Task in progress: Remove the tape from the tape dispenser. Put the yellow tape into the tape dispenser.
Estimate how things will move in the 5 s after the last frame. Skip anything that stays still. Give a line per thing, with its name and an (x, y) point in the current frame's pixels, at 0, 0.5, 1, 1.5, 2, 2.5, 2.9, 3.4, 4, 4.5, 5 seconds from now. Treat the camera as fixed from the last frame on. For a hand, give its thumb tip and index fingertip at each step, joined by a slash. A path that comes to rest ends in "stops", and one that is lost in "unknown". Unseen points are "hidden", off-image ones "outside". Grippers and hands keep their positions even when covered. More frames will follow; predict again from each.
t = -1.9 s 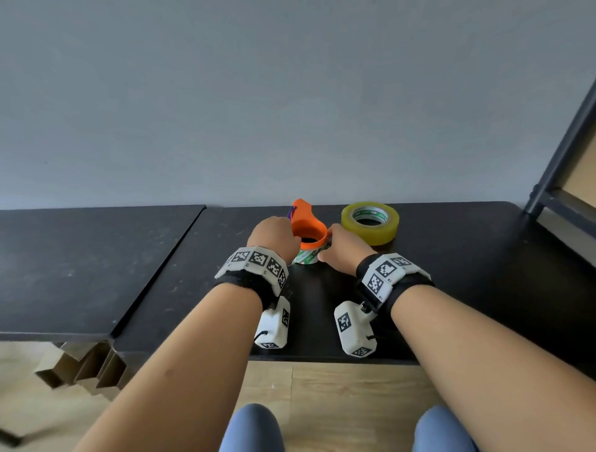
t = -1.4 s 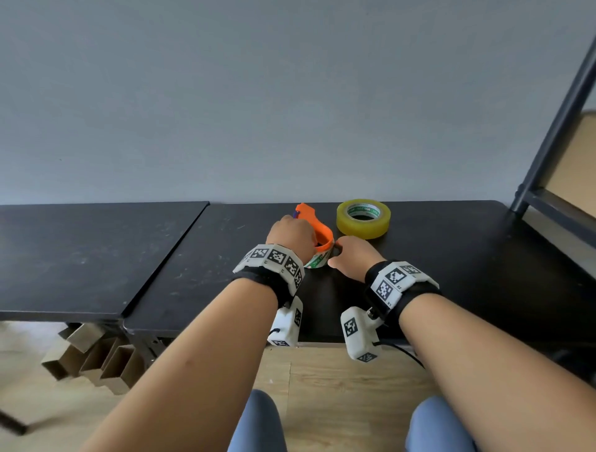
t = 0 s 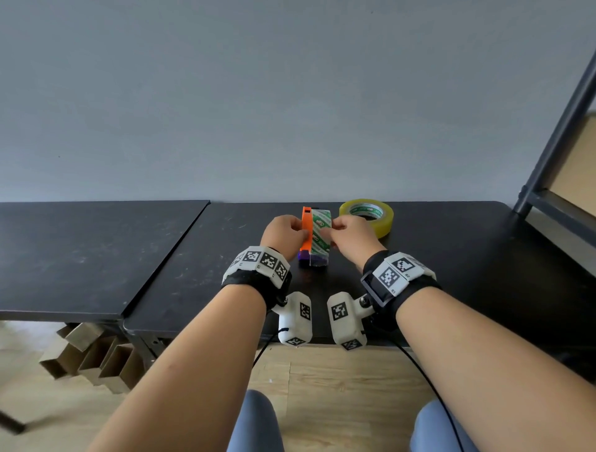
orange and blue tape dispenser: (307, 235) (286, 215) (273, 222) (277, 228) stops
green and white tape roll: (321, 233) (330, 232) (337, 229) (412, 228) (428, 235) (443, 243) stops
yellow tape roll: (367, 216) (367, 216) (367, 216) (367, 216) (367, 216) (366, 215) (364, 224) (363, 226) (365, 237) stops
left hand: (307, 232)/(310, 233) (284, 218)/(288, 222) (297, 243)/(301, 238) (356, 233)/(362, 228) (347, 223)/(350, 217) (322, 217)/(329, 207) (321, 220)/(329, 211) (339, 207)/(345, 227) (361, 214)/(359, 219) (361, 209)/(364, 215) (359, 214)/(362, 216)
right hand: (321, 229)/(323, 228) (332, 229)/(333, 223) (348, 238)/(341, 226) (421, 234)/(410, 228) (422, 228)/(413, 218) (360, 228)/(357, 220) (360, 231)/(355, 233) (366, 218)/(364, 215) (373, 228)/(368, 229) (374, 236)/(364, 226) (374, 243)/(359, 232)

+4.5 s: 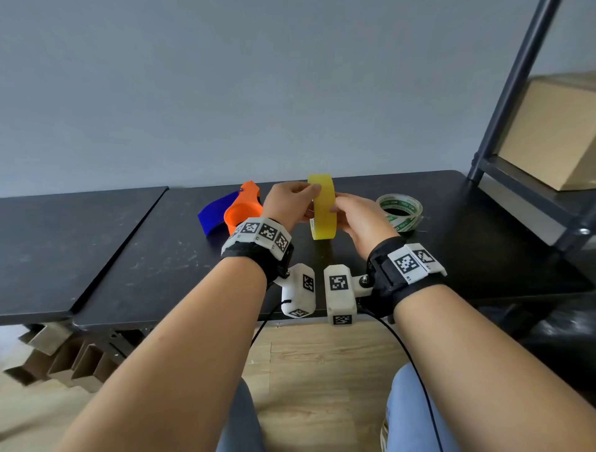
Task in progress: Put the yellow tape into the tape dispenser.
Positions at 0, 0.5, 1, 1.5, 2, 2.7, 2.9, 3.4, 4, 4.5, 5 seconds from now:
left hand: (315, 183)/(319, 189) (314, 188)/(318, 190) (316, 196)/(311, 183) (315, 192)/(308, 184) (311, 193)/(307, 182) (311, 185)/(302, 176) (309, 182)/(302, 177) (313, 190)/(305, 178) (308, 186)/(301, 178) (309, 190)/(299, 178) (306, 182)/(298, 183)
right hand: (328, 209)/(318, 200) (328, 216)/(313, 206) (328, 204)/(321, 205) (330, 221)/(320, 202) (324, 205)/(319, 202) (326, 224)/(318, 202) (325, 218)/(315, 202) (327, 209)/(317, 204) (322, 211)/(311, 208) (323, 215)/(314, 204) (324, 218)/(311, 215)

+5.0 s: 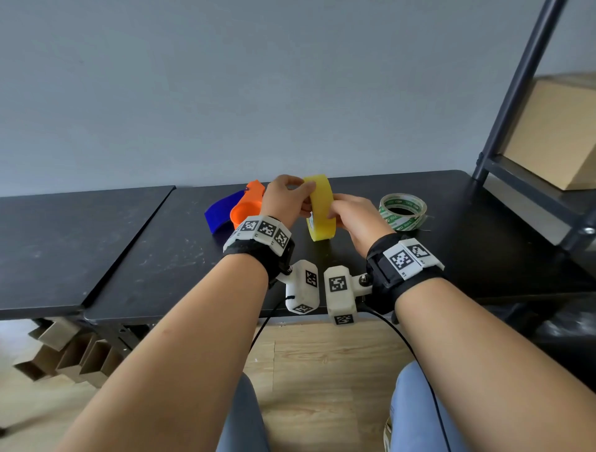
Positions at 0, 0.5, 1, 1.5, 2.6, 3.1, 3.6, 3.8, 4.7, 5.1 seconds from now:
left hand: (311, 181)/(303, 182) (314, 194)/(307, 189) (315, 186)/(305, 186) (313, 187)/(307, 187) (304, 191)/(312, 176) (307, 184)/(312, 184) (310, 191)/(320, 178) (312, 187)/(320, 184) (310, 187)/(319, 184) (306, 183)/(313, 180)
right hand: (329, 216)/(316, 213) (321, 205)/(315, 204) (328, 220)/(318, 208) (327, 210)/(318, 208) (327, 218)/(319, 202) (322, 218)/(315, 203) (326, 218)/(313, 205) (325, 217)/(313, 208) (327, 217)/(317, 203) (324, 210)/(315, 200)

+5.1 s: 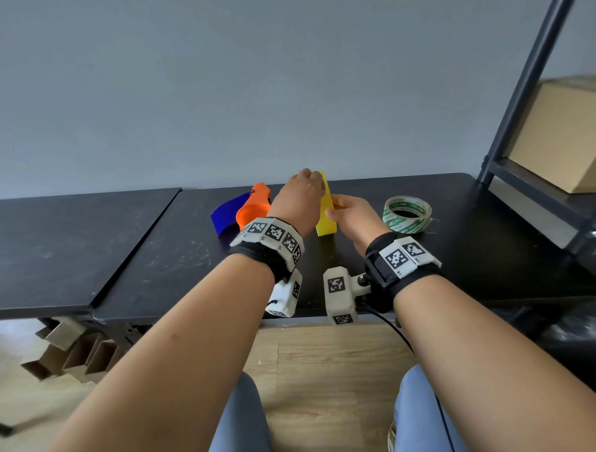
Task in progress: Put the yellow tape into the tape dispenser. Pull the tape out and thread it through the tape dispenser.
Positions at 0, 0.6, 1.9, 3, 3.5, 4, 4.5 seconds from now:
orange and blue tape dispenser: (247, 210) (247, 210) (239, 219) (288, 200) (293, 216) (279, 227) (279, 227)
yellow tape roll: (326, 204) (326, 207) (323, 215) (329, 200) (327, 199) (321, 193) (290, 174)
left hand: (312, 186)/(318, 183) (315, 179)/(314, 163) (263, 189)/(270, 184) (267, 187)/(273, 182) (263, 220)/(261, 219) (264, 202)/(263, 192) (273, 177)/(271, 182)
right hand: (329, 212)/(320, 203) (328, 202)/(324, 198) (323, 186)/(337, 201) (323, 188)/(325, 196) (323, 191)/(321, 195) (326, 177)/(324, 188) (304, 152)/(297, 165)

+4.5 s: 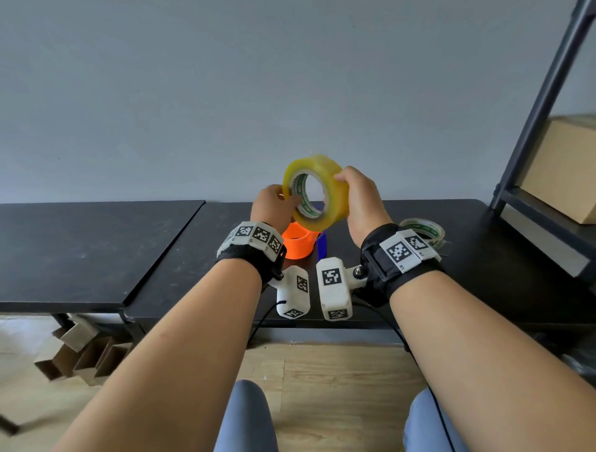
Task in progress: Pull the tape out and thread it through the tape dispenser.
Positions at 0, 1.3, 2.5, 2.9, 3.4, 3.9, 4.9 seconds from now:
orange and blue tape dispenser: (304, 241) (304, 241) (312, 224) (322, 215) (336, 211) stops
yellow tape roll: (315, 193) (298, 222) (304, 242) (312, 234) (317, 229) stops
left hand: (298, 194)/(296, 199) (279, 220)/(271, 229) (299, 227)/(279, 235) (318, 216)/(294, 227) (326, 229)/(303, 214) (328, 234)/(313, 215) (324, 232)/(315, 228)
right hand: (330, 174)/(322, 185) (314, 216)/(329, 220) (315, 236)/(333, 226) (332, 233)/(343, 221) (339, 226)/(345, 221) (339, 198)/(339, 196) (335, 197)/(334, 208)

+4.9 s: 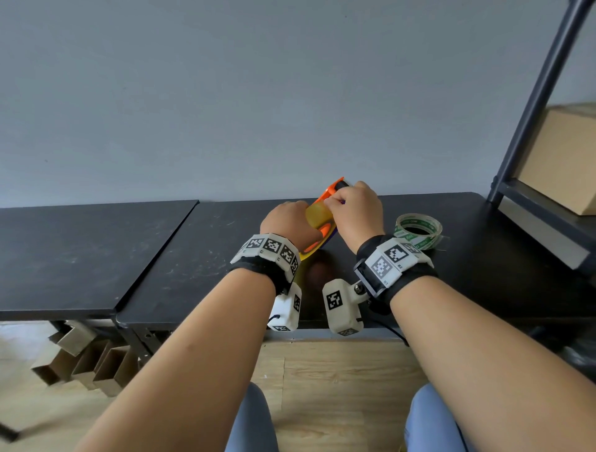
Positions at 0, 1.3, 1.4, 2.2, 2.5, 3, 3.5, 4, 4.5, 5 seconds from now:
left hand: (319, 231)/(310, 226) (326, 223)/(307, 208) (326, 225)/(307, 209) (328, 230)/(307, 215) (323, 234)/(313, 213) (331, 220)/(312, 207) (320, 233)/(311, 206) (328, 226)/(308, 204) (325, 224)/(309, 204) (330, 228)/(313, 204)
right hand: (329, 195)/(329, 205) (343, 188)/(340, 212) (341, 187)/(340, 209) (351, 199)/(350, 206) (349, 202)/(351, 210) (346, 193)/(350, 198) (349, 194)/(351, 199) (353, 190)/(357, 198) (365, 187)/(367, 191) (358, 194)/(358, 189)

